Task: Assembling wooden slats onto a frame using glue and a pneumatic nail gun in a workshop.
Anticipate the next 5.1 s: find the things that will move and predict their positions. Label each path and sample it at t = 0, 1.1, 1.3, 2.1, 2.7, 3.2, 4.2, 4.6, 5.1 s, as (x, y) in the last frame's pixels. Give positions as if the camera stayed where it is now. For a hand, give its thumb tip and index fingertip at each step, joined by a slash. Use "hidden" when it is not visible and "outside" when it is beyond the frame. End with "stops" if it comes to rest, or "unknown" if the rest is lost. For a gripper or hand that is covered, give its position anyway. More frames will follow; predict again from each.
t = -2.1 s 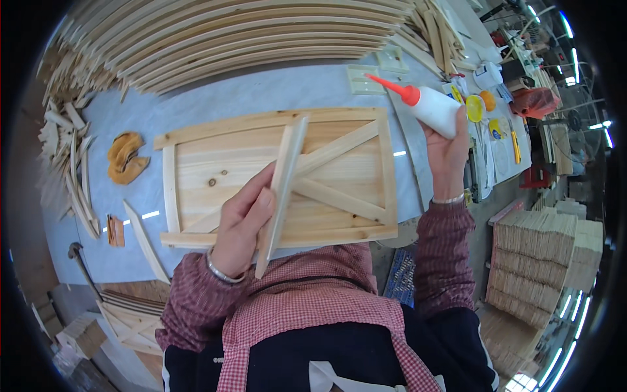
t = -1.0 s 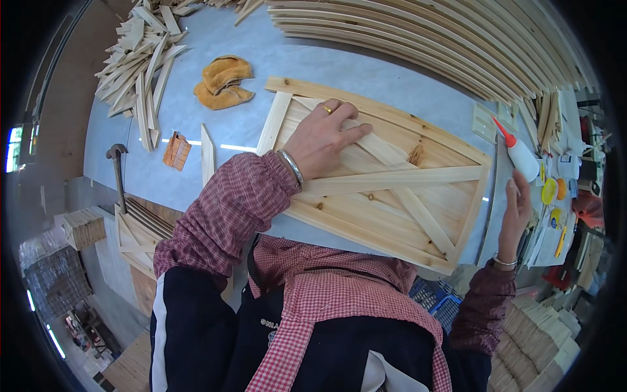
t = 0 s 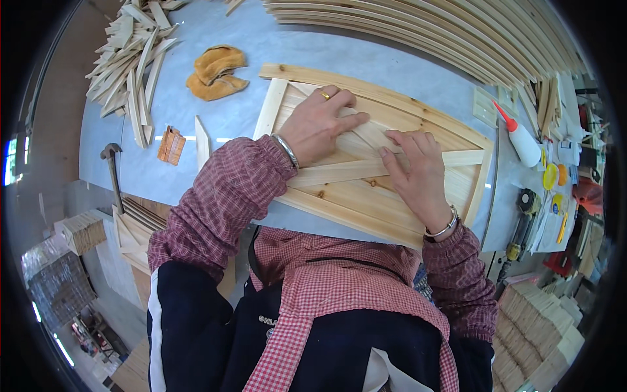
yellow pneumatic nail gun: (523, 218) (523, 218) (523, 218) (523, 218) (523, 218) (523, 218) (523, 218) (526, 210) (537, 223)
left hand: (335, 126)/(365, 115) (275, 110)/(270, 91) (276, 111)/(270, 91) (283, 199)/(280, 165) (283, 202)/(280, 171) (278, 199)/(274, 169) (277, 198)/(276, 168) (281, 199)/(281, 170) (280, 200)/(275, 168)
right hand: (389, 151)/(391, 136) (370, 145)/(385, 139) (369, 142)/(385, 139) (399, 146)/(399, 130) (469, 185)/(469, 173) (489, 196)/(492, 187) (511, 188)/(514, 184) (514, 230)/(532, 223) (526, 231)/(527, 229)

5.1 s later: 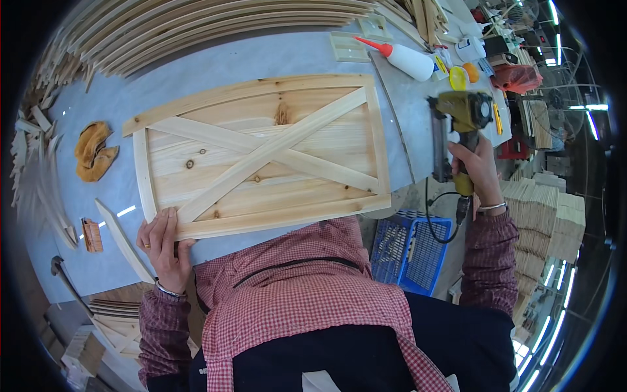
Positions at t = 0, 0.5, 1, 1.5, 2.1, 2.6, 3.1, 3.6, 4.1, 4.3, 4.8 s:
yellow pneumatic nail gun: (460, 127) (411, 107) (340, 150) (276, 199) (256, 213) (445, 200) (434, 205) (422, 206) (423, 207) (432, 210) (457, 183)
left hand: (191, 237)/(172, 212) (192, 238)/(173, 213) (195, 236)/(176, 211) (196, 234)/(178, 209) (198, 233)/(178, 209) (231, 210)/(212, 173) (261, 163)/(252, 134) (257, 162)/(254, 135) (255, 162)/(253, 134) (257, 163)/(251, 135) (267, 169)/(267, 137)
right hand: (452, 141)/(454, 139) (405, 124)/(411, 130) (332, 182)/(344, 175) (275, 240)/(284, 214) (255, 256)/(266, 228) (431, 217)/(432, 220) (419, 225)/(422, 229) (410, 227)/(412, 227) (412, 231)/(416, 229) (420, 231)/(420, 230) (442, 197)/(449, 189)

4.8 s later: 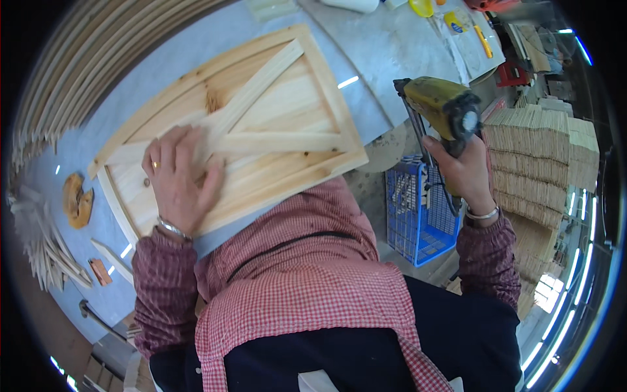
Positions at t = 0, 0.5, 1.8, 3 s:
yellow pneumatic nail gun: (441, 118) (414, 52) stops
left hand: (213, 161)/(199, 131) (273, 161)/(278, 134) (258, 169)/(264, 143) (279, 192)/(275, 153)
right hand: (427, 138)/(434, 127) (412, 65)/(426, 51) (461, 28)/(461, 29) (423, 97)/(418, 100)

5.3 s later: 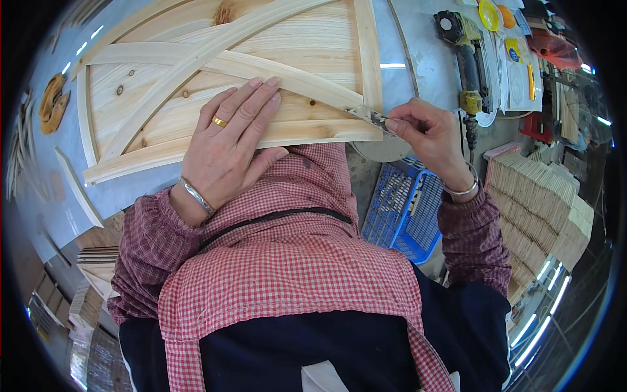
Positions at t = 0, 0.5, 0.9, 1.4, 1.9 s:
right hand: (391, 124)/(391, 120) (395, 140)/(376, 119) (396, 135)/(371, 115) (403, 128)/(387, 109) (406, 114)/(400, 107)

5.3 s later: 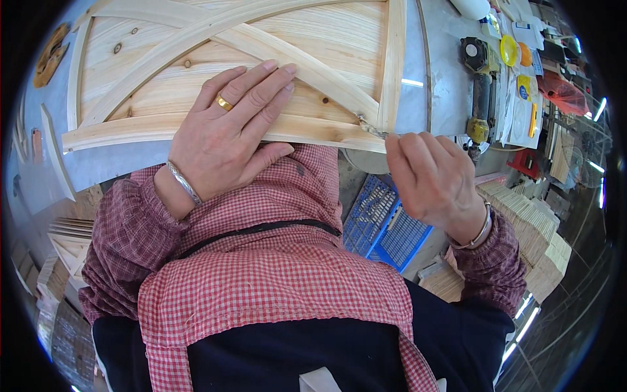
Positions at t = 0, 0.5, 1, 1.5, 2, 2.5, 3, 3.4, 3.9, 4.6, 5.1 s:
yellow pneumatic nail gun: (480, 78) (480, 78) (480, 78) (480, 78) (480, 78) (480, 78) (480, 78) (480, 78) (480, 78) (480, 78) (496, 84)
small metal scraper blade: (377, 131) (370, 130) (377, 128) (384, 138) (405, 140) (529, 100) hidden hidden hidden hidden hidden
right hand: (406, 162)/(404, 152) (404, 162)/(392, 141) (406, 157)/(402, 144) (401, 145)/(394, 142) (419, 143)/(412, 140) (530, 102)/(526, 103) (541, 103)/(539, 101) (476, 132)/(477, 122) (416, 140)/(414, 129) (472, 117)/(491, 104) (482, 99)/(497, 90)

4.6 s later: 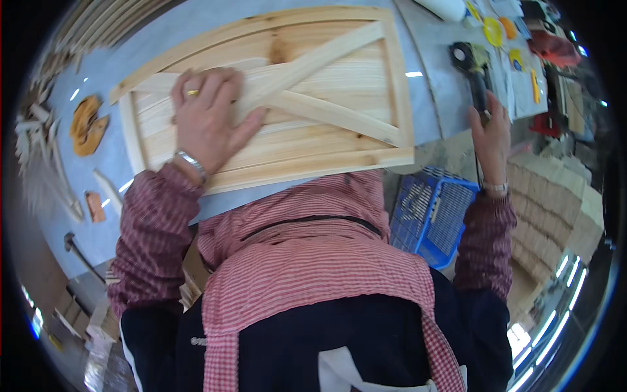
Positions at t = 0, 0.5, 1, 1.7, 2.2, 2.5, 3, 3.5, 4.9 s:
yellow pneumatic nail gun: (473, 75) (490, 72) (450, 168) (428, 145) (362, 103) (364, 79) (316, 70) (240, 37) outside
left hand: (259, 110)/(244, 78) (253, 108)/(241, 77) (252, 106)/(240, 74) (261, 108)/(242, 78) (267, 110)/(253, 76) (155, 86)/(132, 61) (155, 85)/(144, 64) (157, 83)/(145, 62) (154, 89)/(142, 62)
right hand: (476, 110)/(489, 93) (481, 89)/(492, 76) (442, 195)/(444, 177) (419, 179)/(424, 158) (368, 149)/(372, 125) (371, 136)/(377, 115) (326, 124)/(329, 105) (256, 91)/(272, 79) (204, 50)/(220, 35)

